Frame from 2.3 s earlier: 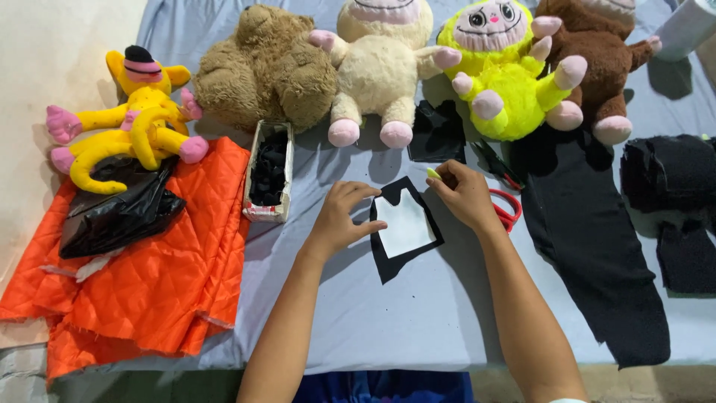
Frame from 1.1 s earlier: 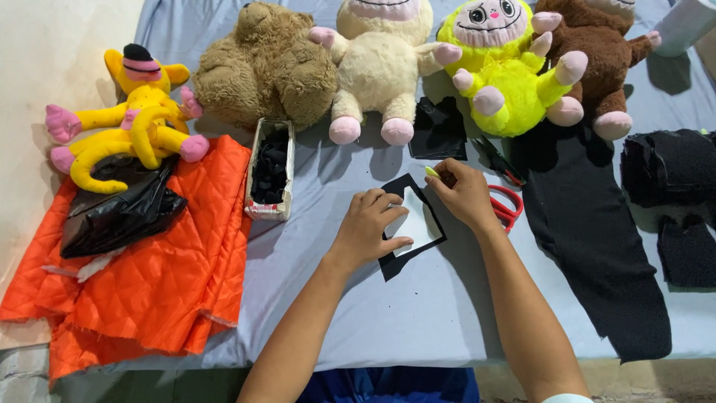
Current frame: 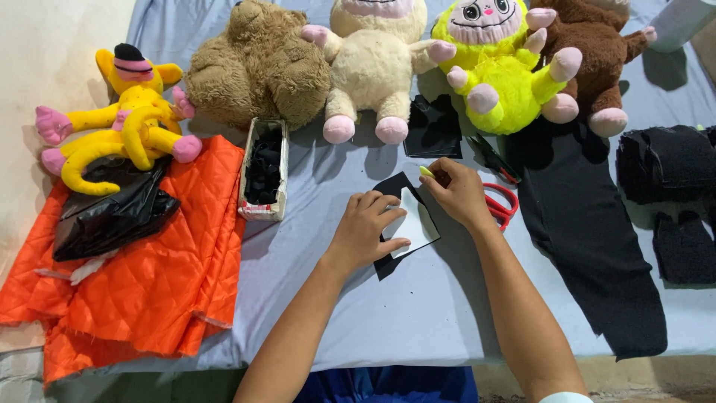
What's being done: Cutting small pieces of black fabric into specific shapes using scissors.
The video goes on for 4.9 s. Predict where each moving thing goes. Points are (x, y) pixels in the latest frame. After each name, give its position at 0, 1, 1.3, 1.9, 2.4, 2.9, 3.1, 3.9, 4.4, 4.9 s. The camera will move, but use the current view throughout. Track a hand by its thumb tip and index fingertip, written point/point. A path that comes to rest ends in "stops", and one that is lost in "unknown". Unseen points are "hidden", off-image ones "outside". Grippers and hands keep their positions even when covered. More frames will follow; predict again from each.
yellow-green tailor's chalk: (426, 171) (425, 173) (421, 179) (411, 192) (399, 182) (402, 184) (403, 186) (420, 204) (421, 206) (432, 228)
left hand: (408, 242)/(402, 216) (379, 207)/(375, 189) (413, 227)/(409, 201) (415, 228)/(405, 200) (401, 231)/(402, 206) (401, 234)/(402, 207) (402, 234)/(402, 208) (412, 226)/(411, 207) (412, 228)/(412, 209) (422, 224)/(412, 208)
right hand: (423, 178)/(427, 173) (425, 179)/(427, 175) (422, 183)/(424, 175) (421, 197)/(418, 194) (408, 187)/(407, 190) (412, 186)/(411, 191) (410, 187)/(410, 192) (431, 205)/(429, 208) (432, 207)/(430, 210) (448, 233)/(445, 236)

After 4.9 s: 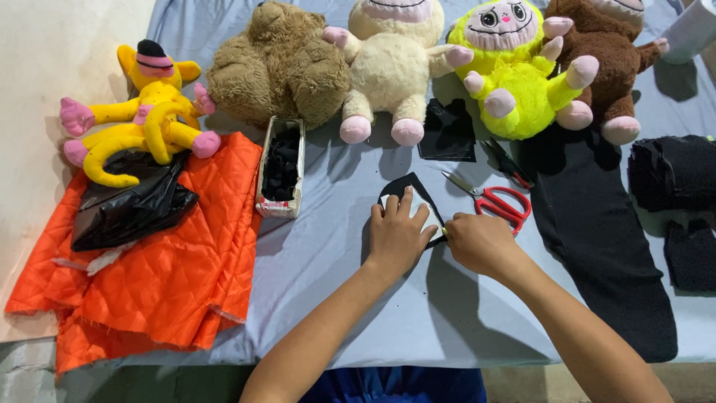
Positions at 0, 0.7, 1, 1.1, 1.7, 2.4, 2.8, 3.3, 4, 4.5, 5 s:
yellow-green tailor's chalk: (444, 229) (437, 203) (420, 194) (417, 191) (422, 173) hidden hidden hidden hidden hidden hidden
left hand: (435, 225)/(425, 209) (427, 233)/(425, 210) (433, 231)/(423, 214) (431, 231)/(423, 215) (421, 239)/(414, 223) (426, 239)/(415, 240) (427, 234)/(418, 231) (436, 231)/(427, 211) (435, 235)/(424, 211) (436, 236)/(425, 206) (437, 235)/(421, 211)
right hand: (460, 235)/(457, 238) (451, 209)/(443, 209) (434, 197)/(425, 196) (432, 194)/(423, 194) (427, 177)/(433, 182) (418, 181)/(414, 185) (415, 177)/(414, 182) (418, 185)/(411, 195) (418, 188)/(407, 195) (416, 181)/(408, 188) (418, 193)/(408, 201)

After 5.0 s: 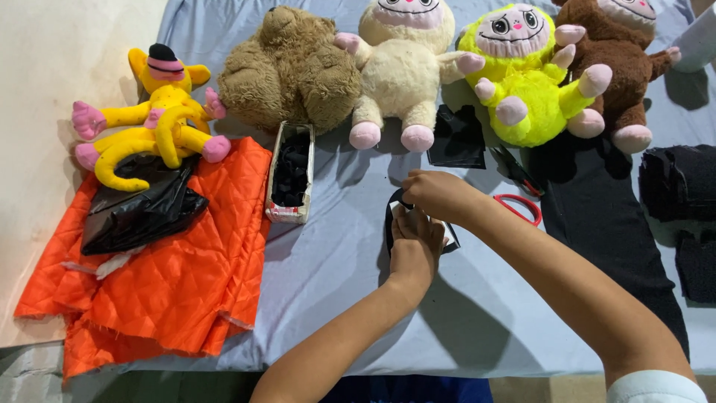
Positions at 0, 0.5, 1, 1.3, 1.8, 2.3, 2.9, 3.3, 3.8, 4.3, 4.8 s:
right hand: (427, 199)/(418, 207) (418, 200)/(410, 203) (422, 203)/(412, 211) (416, 204)/(412, 208) (406, 191)/(403, 191) (403, 200)/(398, 200) (406, 188)/(402, 190) (393, 203)/(389, 208) (409, 196)/(406, 195) (398, 187)/(396, 188) (427, 189)/(417, 193)

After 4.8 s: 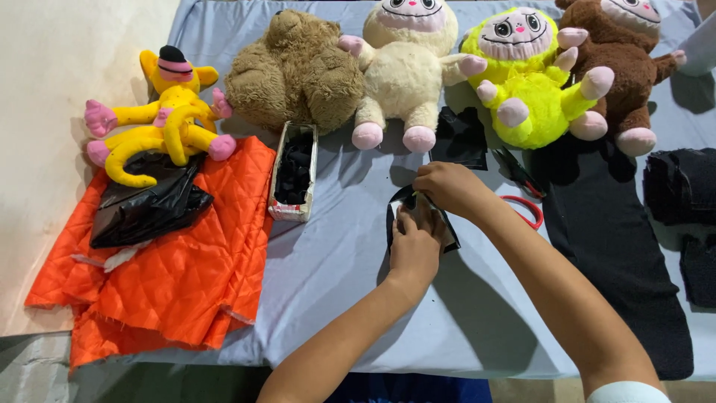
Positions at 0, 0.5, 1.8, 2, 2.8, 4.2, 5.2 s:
left hand: (433, 246)/(430, 226) (440, 246)/(432, 230) (407, 240)/(428, 221) (406, 238)/(434, 217) (414, 237)/(432, 220) (407, 245)/(431, 219) (412, 237)/(433, 218)
right hand: (427, 190)/(417, 194) (454, 179)/(450, 180) (451, 248)/(444, 250) (445, 254)/(434, 255) (438, 257)/(426, 257) (469, 243)/(458, 247) (443, 256)/(434, 257)

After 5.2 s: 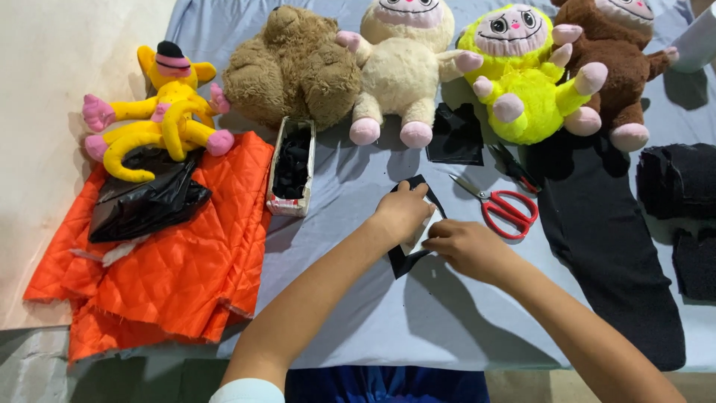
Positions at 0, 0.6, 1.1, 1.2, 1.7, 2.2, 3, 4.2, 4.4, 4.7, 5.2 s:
left hand: (408, 231)/(428, 212) (419, 219)/(425, 212) (408, 223)/(425, 214) (410, 228)/(423, 213) (402, 235)/(426, 214) (399, 229)/(424, 213) (406, 232)/(425, 215) (429, 256)/(427, 238) (431, 255)/(430, 239) (428, 257)/(427, 246) (429, 263)/(428, 258)
right hand: (438, 249)/(429, 250) (432, 252)/(426, 258) (467, 238)/(456, 244) (469, 237)/(458, 241) (454, 231)/(452, 236) (423, 252)/(414, 260) (463, 240)/(455, 244) (400, 228)/(394, 233) (404, 246)/(397, 249) stops

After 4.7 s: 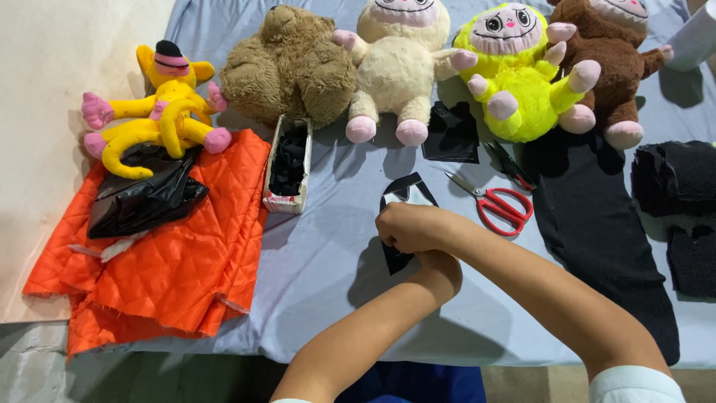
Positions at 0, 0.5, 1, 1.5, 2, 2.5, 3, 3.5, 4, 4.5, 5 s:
white paper pattern template: (409, 201) (409, 201) (409, 201) (409, 201) (409, 201) (409, 201) (409, 201) (399, 215) (356, 179) (358, 185) (358, 185)
yellow-green tailor's chalk: hidden hidden hidden hidden hidden hidden hidden hidden (433, 158) (369, 199) (369, 199)
left hand: (425, 253)/(424, 242) (426, 259)/(425, 254) (426, 262)/(423, 263) (426, 261)/(426, 258) (423, 251)/(420, 238) (434, 259)/(427, 250) (417, 249)/(419, 238) (411, 244)/(426, 219) (362, 194)/(355, 191) (367, 164)/(367, 156) (366, 187)/(373, 176)
right hand: (401, 243)/(395, 245) (403, 243)/(395, 249) (397, 233)/(391, 236) (392, 226)/(388, 229) (385, 201)/(384, 206) (386, 211)/(384, 215) (388, 204)/(386, 209) (390, 168)/(384, 168) (442, 171)/(438, 155) (454, 167)/(449, 155) (486, 202)/(486, 187)

